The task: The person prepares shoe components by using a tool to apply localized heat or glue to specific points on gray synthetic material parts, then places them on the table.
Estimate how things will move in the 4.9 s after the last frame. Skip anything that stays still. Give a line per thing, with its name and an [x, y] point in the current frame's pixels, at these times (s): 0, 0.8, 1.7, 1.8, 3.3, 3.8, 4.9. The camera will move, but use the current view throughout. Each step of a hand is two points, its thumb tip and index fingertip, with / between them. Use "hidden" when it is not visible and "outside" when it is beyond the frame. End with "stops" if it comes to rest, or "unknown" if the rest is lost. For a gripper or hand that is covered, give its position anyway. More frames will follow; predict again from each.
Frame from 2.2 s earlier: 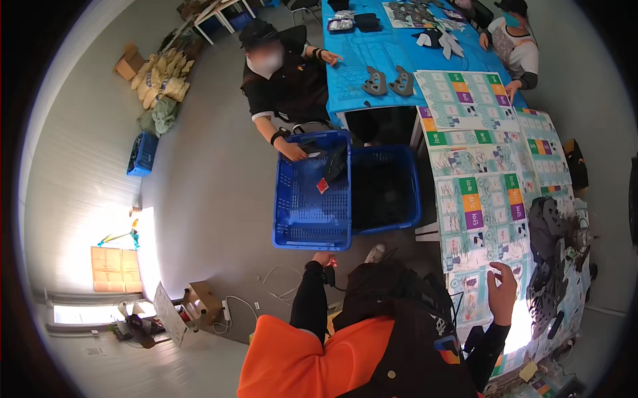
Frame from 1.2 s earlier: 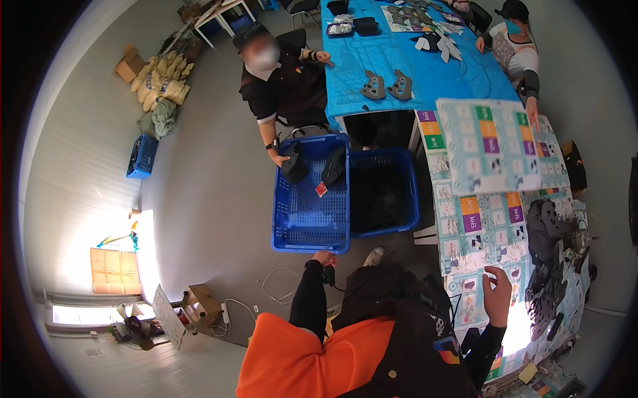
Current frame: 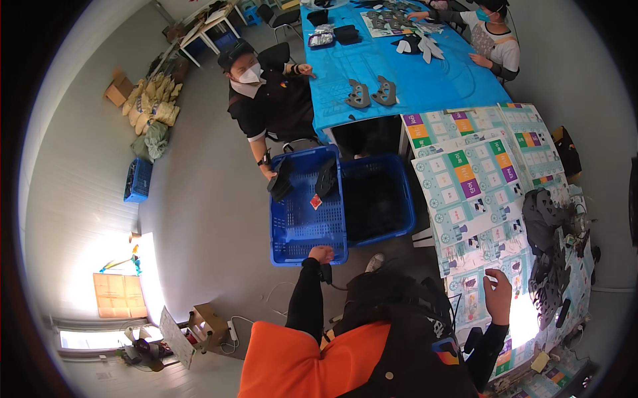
gray shoe upper piece with cutouts: hidden hidden hidden hidden [568, 226] [552, 205] [535, 216]
left hand: [332, 249]/[333, 248] [332, 259]/[333, 263] [335, 257]/[336, 254] [337, 255]/[336, 251] [528, 253]/[510, 267] [536, 199]/[526, 193] [519, 205]/[524, 185]
right hand: [486, 278]/[488, 271] [483, 277]/[484, 271] [476, 307]/[477, 303] [477, 315]/[478, 311] [467, 361]/[480, 358] [464, 362]/[480, 356] [465, 357]/[477, 353]

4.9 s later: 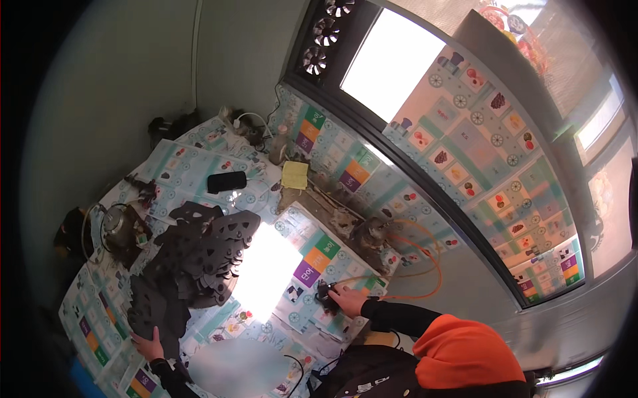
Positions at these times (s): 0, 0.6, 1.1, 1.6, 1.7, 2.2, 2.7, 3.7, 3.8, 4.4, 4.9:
black glue spray gun with orange hose: [327, 297] [318, 295] [316, 298] [324, 291] [325, 291] [340, 274] [332, 318] [326, 319] [327, 313] [320, 331] [309, 339]
gray shoe upper piece with cutouts: [148, 306] hidden hidden [251, 383] [240, 375] [229, 359] outside hidden hidden [280, 367] [278, 352]
left hand: [152, 330]/[130, 331] [151, 309]/[124, 309] [236, 335]/[212, 324] [256, 393]/[242, 396] [244, 385]/[230, 387] [230, 370]/[225, 369] outside unknown
right hand: [343, 306]/[331, 292] [330, 302]/[322, 290] [326, 304]/[319, 294] [339, 297]/[327, 285] [340, 297]/[328, 285] [347, 282]/[343, 275] [346, 322]/[332, 320] [343, 319]/[327, 322] [345, 314]/[329, 316] [337, 331]/[322, 330] [321, 341]/[312, 338]

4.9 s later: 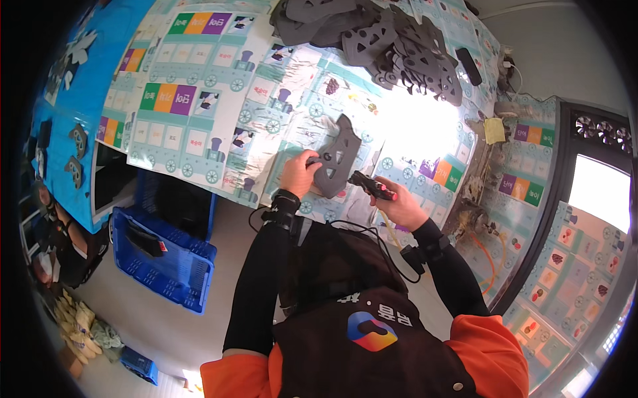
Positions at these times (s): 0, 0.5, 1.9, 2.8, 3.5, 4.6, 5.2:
black glue spray gun with orange hose: [372, 186] [356, 193] [354, 194] [353, 192] [353, 191] [366, 174] [368, 164]
gray shoe upper piece with cutouts: [338, 157] [333, 158] [326, 164] [334, 158] stops
right hand: [376, 200]/[373, 190] [362, 206]/[357, 192] [356, 209]/[353, 196] [357, 204]/[354, 190] [359, 201]/[354, 188] [368, 189]/[365, 175] [368, 178]/[367, 166]

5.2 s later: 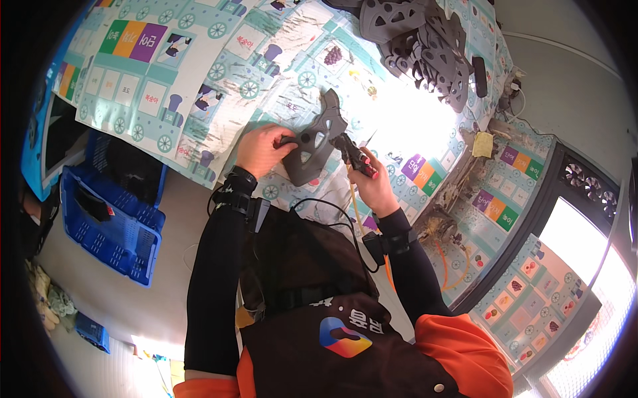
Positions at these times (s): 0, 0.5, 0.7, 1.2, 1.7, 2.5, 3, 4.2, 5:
black glue spray gun with orange hose: [355, 155] [360, 147] [360, 144] [353, 141] [356, 153] [340, 157] [342, 169] [335, 178] [397, 187]
gray shoe upper piece with cutouts: [318, 139] [319, 139] [318, 139] [318, 139] [319, 139] [318, 139] [318, 139] [320, 137] [123, 83]
left hand: [293, 146]/[289, 136] [294, 145]/[290, 136] [294, 145]/[290, 136] [294, 146]/[290, 135] [294, 145]/[290, 135] [293, 145]/[291, 135] [295, 145]/[292, 135] [297, 143]/[293, 134] [111, 88]/[110, 84]
right hand: [352, 171]/[352, 156] [354, 163]/[359, 143] [353, 160]/[354, 146] [350, 159]/[353, 139] [353, 169]/[355, 151] [342, 174]/[340, 162] [342, 185]/[339, 170] [338, 194]/[334, 179] [392, 200]/[395, 195]

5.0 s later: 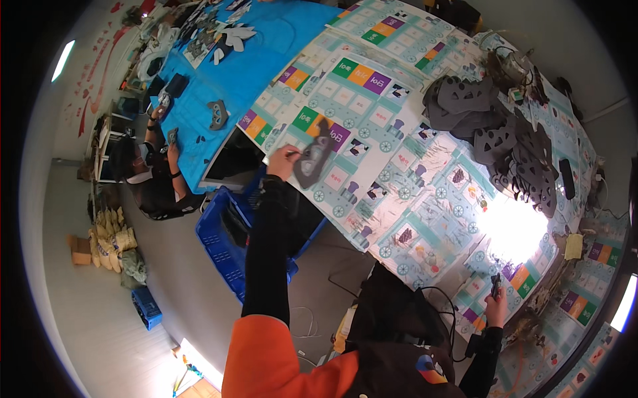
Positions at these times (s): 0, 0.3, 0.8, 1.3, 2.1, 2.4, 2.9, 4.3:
black glue spray gun with orange hose: [495, 287] [491, 285] [487, 295] [492, 290] [458, 283] [446, 281] [447, 275] [458, 270]
gray shoe upper piece with cutouts: [315, 156] [297, 151] [293, 147] stops
gray shoe upper piece with cutouts: [465, 97] [465, 97] [465, 93] [442, 218] [455, 247] [446, 243] stops
left hand: [300, 154]/[299, 151] [300, 134]/[287, 128] [443, 116]/[437, 121] [410, 228]/[405, 229] [425, 248]/[428, 238] stops
right hand: [490, 298]/[493, 293] [486, 297]/[492, 291] [482, 304]/[488, 298] [485, 301]/[491, 292] [451, 294]/[454, 281] [444, 290]/[448, 281] [448, 286]/[450, 275] [454, 282]/[457, 269]

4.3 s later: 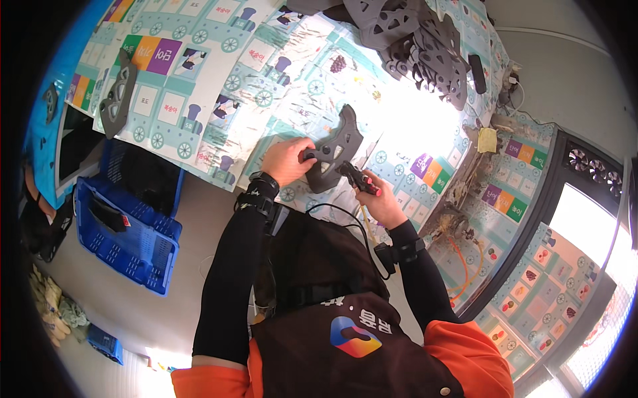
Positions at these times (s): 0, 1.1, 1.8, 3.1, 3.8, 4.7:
black glue spray gun with orange hose: [359, 179] [371, 165] [374, 158] [368, 165] [358, 166] [351, 175]
right hand: [358, 195]/[358, 177] [369, 180]/[370, 164] [369, 173]/[370, 157] [366, 180]/[370, 161] [359, 181]/[358, 169] [353, 191]/[350, 176]

